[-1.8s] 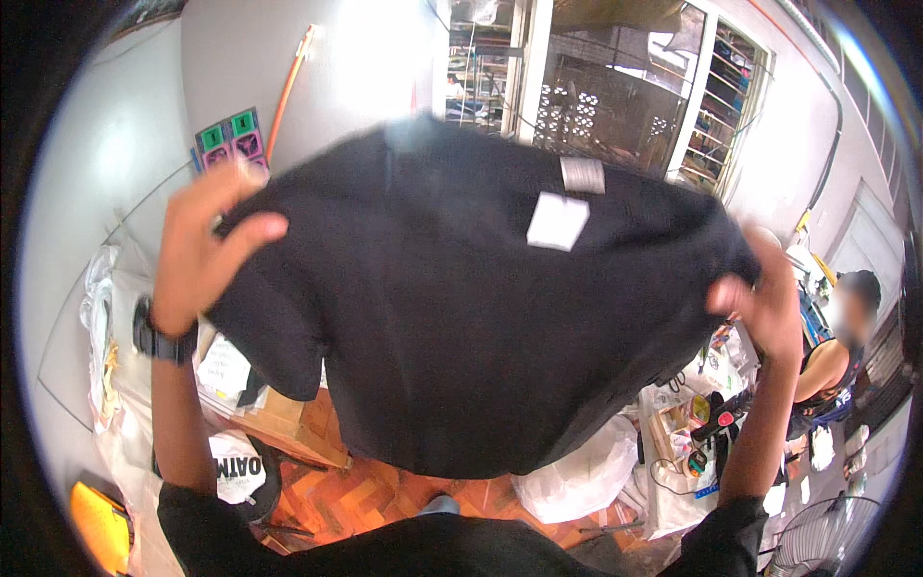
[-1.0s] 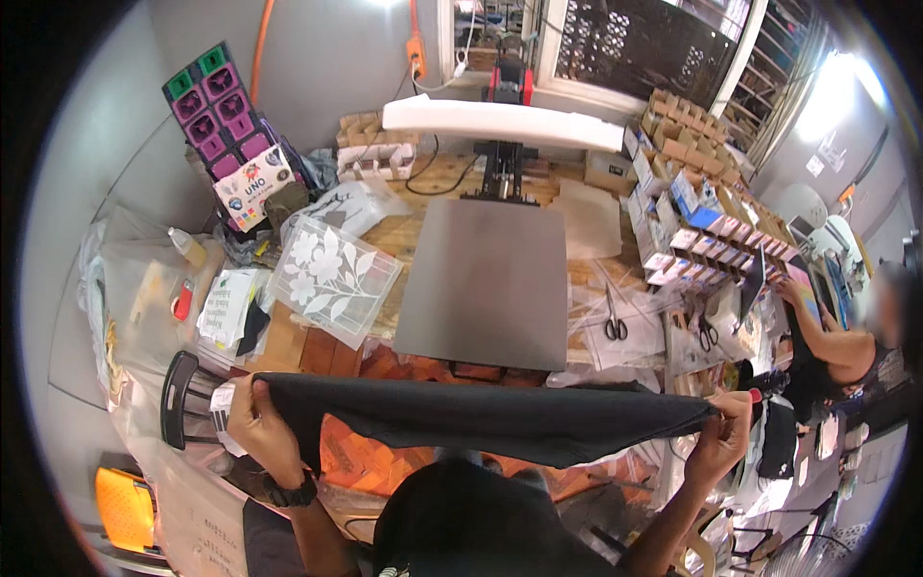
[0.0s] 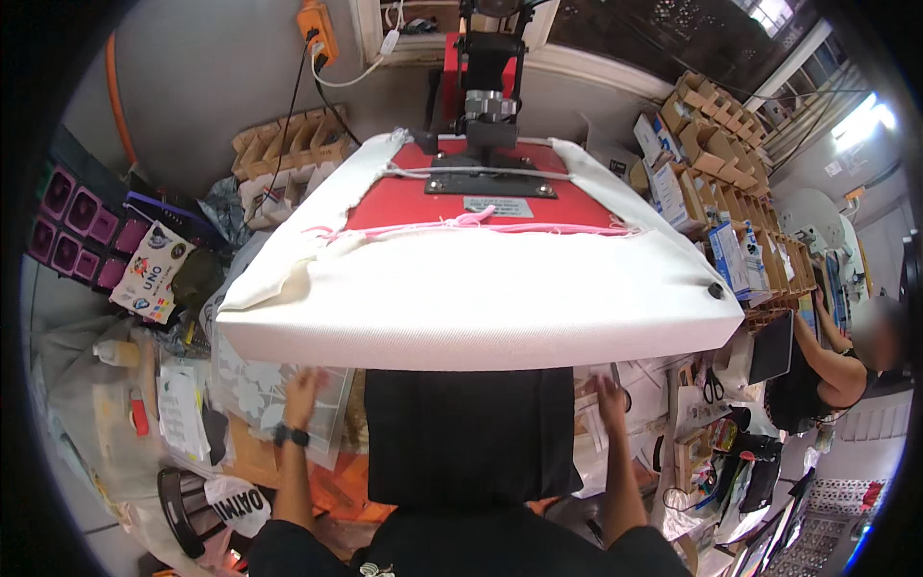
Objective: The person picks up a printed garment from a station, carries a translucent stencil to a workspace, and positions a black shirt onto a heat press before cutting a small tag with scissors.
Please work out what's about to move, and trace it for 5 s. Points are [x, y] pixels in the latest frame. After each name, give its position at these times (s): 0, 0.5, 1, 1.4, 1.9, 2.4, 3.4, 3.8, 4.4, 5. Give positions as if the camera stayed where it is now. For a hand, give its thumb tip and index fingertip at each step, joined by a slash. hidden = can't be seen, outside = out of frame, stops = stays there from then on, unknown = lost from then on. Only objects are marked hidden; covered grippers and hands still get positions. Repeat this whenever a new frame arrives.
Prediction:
black T-shirt: [470, 433] [477, 392] [470, 447] [471, 463] [470, 459] [475, 425] [475, 425] [475, 425] [475, 425] [483, 423]
small red square pad: hidden hidden hidden hidden hidden hidden hidden [314, 337] [466, 459] [483, 316]
left hand: [317, 368]/[326, 371] [364, 494]/[374, 499] [347, 527]/[356, 531] [355, 536]/[363, 538] [358, 538]/[363, 540] [389, 524]/[384, 514] [363, 335]/[351, 319] [296, 349]/[287, 337] [440, 473]/[434, 456] [472, 361]/[470, 346]
right hand: [599, 382]/[594, 378] [585, 486]/[571, 489] [584, 518]/[580, 525] [585, 524]/[583, 532] [578, 528]/[577, 534] [584, 496]/[589, 483] [574, 546]/[577, 549] [608, 485]/[606, 488] [468, 450]/[461, 424] [492, 300]/[486, 287]

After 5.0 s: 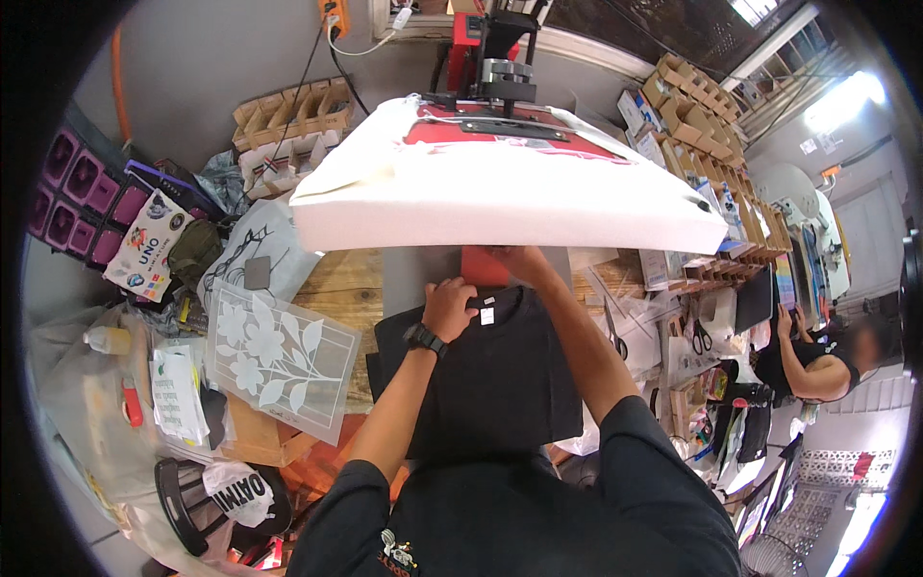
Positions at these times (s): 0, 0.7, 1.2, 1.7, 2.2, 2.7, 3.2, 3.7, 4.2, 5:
left hand: [476, 310]/[473, 296] [462, 298]/[454, 292] [468, 298]/[465, 294] [465, 293]/[466, 289] [471, 324]/[467, 305] [467, 351]/[469, 305] [461, 345]/[465, 302] [436, 350]/[443, 303] [430, 353]/[433, 303] [430, 356]/[432, 307]
right hand: [492, 251]/[486, 239] [483, 291]/[479, 285] [492, 302]/[486, 292] [495, 288]/[490, 283] [498, 307]/[492, 300] [512, 347]/[496, 295] [493, 336]/[494, 298] [629, 297]/[630, 280] [747, 236]/[744, 229] [732, 235]/[723, 220]

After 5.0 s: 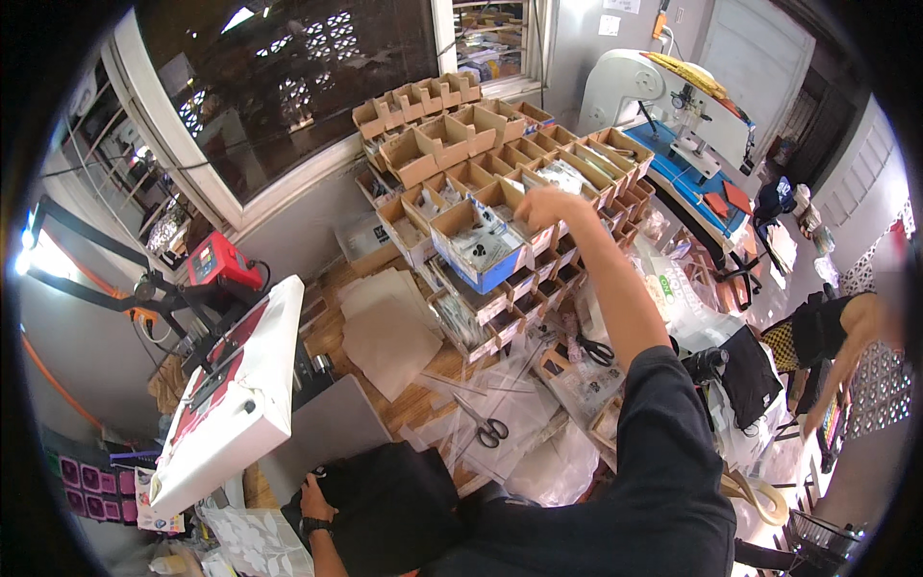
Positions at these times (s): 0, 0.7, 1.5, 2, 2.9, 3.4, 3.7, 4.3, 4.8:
small translucent label tag: hidden hidden hidden hidden hidden [510, 192] [511, 200] [508, 205] [387, 510]
left hand: [335, 513]/[313, 481] [332, 514]/[306, 483] [325, 504]/[309, 475] [324, 499]/[308, 474] [326, 497]/[313, 474] [326, 499]/[313, 476] [327, 498]/[315, 476] [331, 502]/[317, 475] [366, 544]/[358, 525]
right hand: [534, 229]/[517, 219] [528, 220]/[522, 225] [513, 213]/[504, 209] [513, 215]/[502, 212] [511, 189]/[511, 187] [517, 175]/[514, 175] [525, 180]/[522, 181] [526, 188]/[521, 182] [403, 493]/[398, 481]

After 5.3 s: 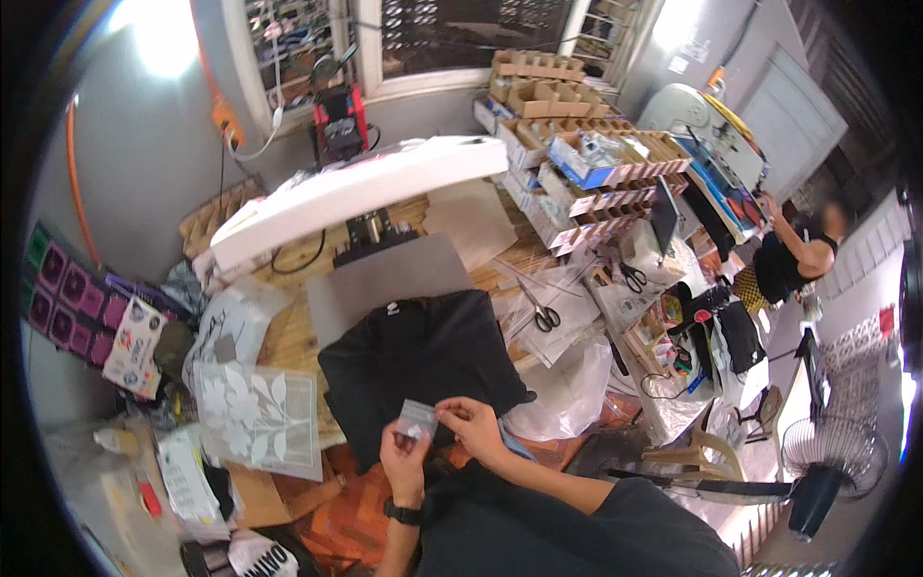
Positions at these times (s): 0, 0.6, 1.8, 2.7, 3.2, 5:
small translucent label tag: [417, 421] [462, 344] [499, 263] [413, 289] [414, 289] [407, 286]
black-handled scissors: [539, 312] [537, 313] [515, 282] [430, 304] [427, 301] [414, 296]
bunch of translucent film scraps: [541, 286] [541, 286] [541, 286] [553, 295] [551, 306] hidden
left hand: [425, 434]/[406, 419] [464, 362]/[458, 346] [509, 293]/[502, 262] [423, 309]/[409, 287] [421, 307]/[409, 287] [413, 304]/[401, 289]
right hand: [441, 414]/[439, 410] [542, 320]/[546, 311] [516, 331]/[510, 314] [520, 292]/[536, 271] [540, 294]/[545, 297] [580, 389]/[577, 386]

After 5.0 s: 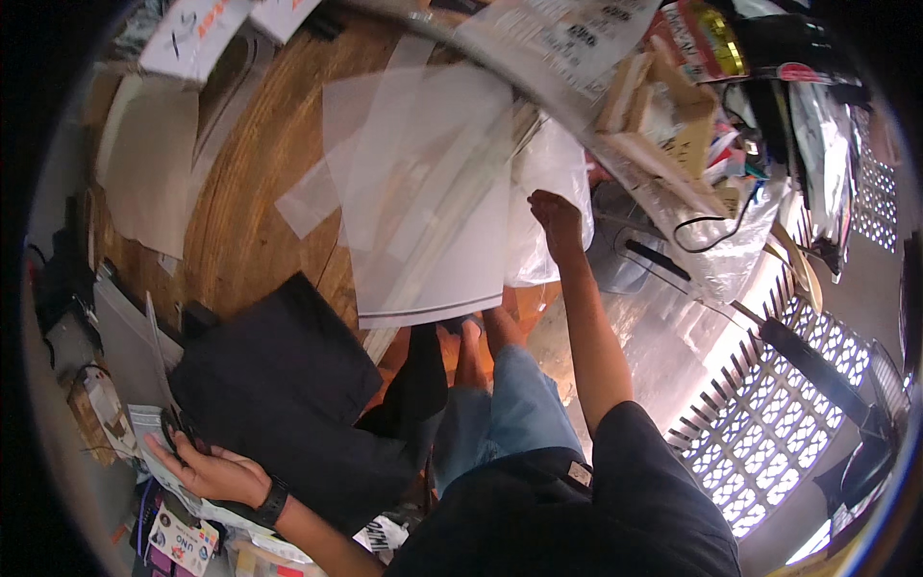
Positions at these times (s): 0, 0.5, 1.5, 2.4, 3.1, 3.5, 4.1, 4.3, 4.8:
large translucent film sheet: [425, 195] [425, 195] [451, 206] hidden hidden hidden hidden hidden hidden
long translucent film strip with dark line: [224, 115] [224, 115] [224, 115] [224, 115] [201, 152] [226, 168] [391, 180] [438, 186] hidden
right hand: [542, 199]/[535, 191] [578, 174]/[570, 161] [477, 188]/[443, 168] [520, 172]/[535, 155] [234, 136]/[218, 105] [323, 123]/[314, 99] [506, 214]/[495, 205] [542, 208]/[535, 200] [533, 200]/[533, 192]

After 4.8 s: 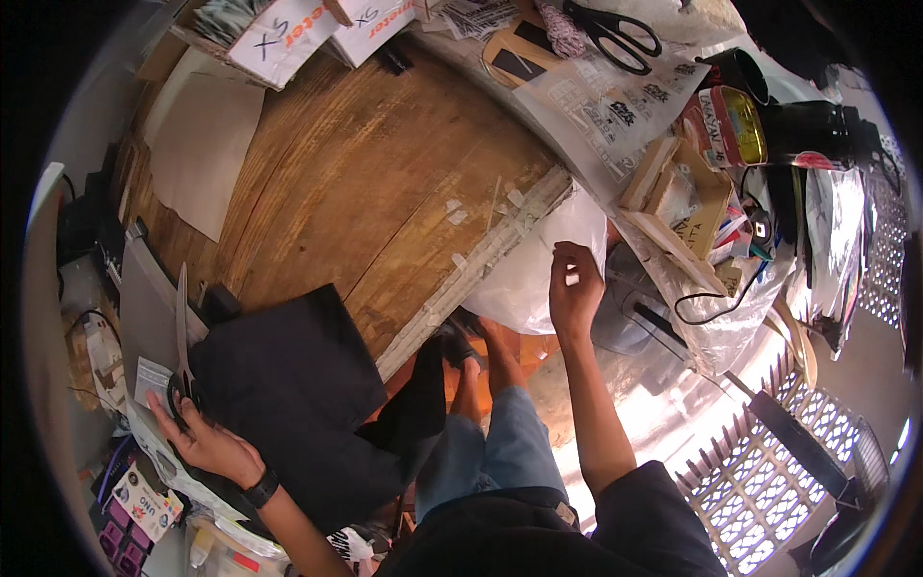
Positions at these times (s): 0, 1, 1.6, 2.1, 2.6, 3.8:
small translucent label tag: [153, 384] [167, 377] [178, 377] [164, 375] hidden outside
black-handled scissors: [183, 366] [204, 366] [212, 348] [201, 358] [208, 354] outside
brown paper sheet: [202, 151] [202, 151] [202, 151] [202, 151] [194, 153] [166, 135]
left hand: [179, 404]/[152, 391] [205, 396]/[164, 384] [210, 394]/[175, 385] [199, 396]/[162, 382] [215, 383]/[173, 375] outside
right hand: [555, 255]/[556, 247] [282, 182]/[261, 163] [333, 168]/[337, 163] [548, 286]/[560, 289] [236, 218]/[217, 199] outside

